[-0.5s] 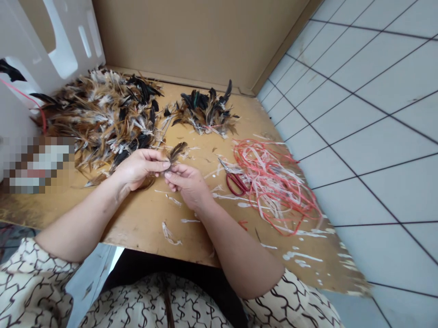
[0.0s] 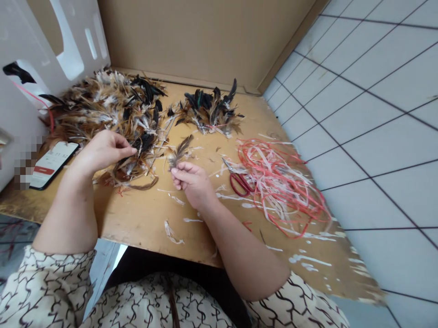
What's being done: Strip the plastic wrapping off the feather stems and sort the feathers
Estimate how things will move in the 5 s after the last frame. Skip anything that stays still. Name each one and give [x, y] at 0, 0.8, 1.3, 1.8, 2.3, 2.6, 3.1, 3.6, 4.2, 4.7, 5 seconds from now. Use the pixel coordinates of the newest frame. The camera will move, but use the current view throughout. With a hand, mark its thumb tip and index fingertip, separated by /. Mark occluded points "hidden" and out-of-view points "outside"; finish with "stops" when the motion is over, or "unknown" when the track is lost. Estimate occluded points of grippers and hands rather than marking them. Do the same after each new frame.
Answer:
small bunch of brown feathers: [180, 152] [177, 152] [190, 149] [184, 151] [180, 155] [179, 154] [180, 156] [188, 149] [180, 154] [181, 151] [176, 153]
brown feather with fluffy gray base: hidden [152, 146] [164, 154] [172, 161] [171, 161] [172, 161] [173, 164] [166, 149] [173, 156] hidden hidden
left hand: [137, 153]/[128, 158] [151, 153]/[144, 149] [164, 163]/[158, 159] [174, 170]/[169, 167] [174, 171]/[169, 165] [175, 172]/[170, 167] [176, 176]/[170, 173] [172, 161]/[166, 162] [179, 166]/[173, 166] [180, 167]/[171, 164] [179, 171]/[171, 168]
right hand: [171, 169]/[176, 171] [168, 171]/[173, 174] [178, 162]/[183, 166] [175, 165]/[181, 168] [175, 168]/[178, 166] [174, 171]/[176, 167] [173, 170]/[173, 167] [176, 164]/[183, 166] [174, 167]/[175, 167] [172, 167]/[176, 170] [169, 171]/[174, 173]

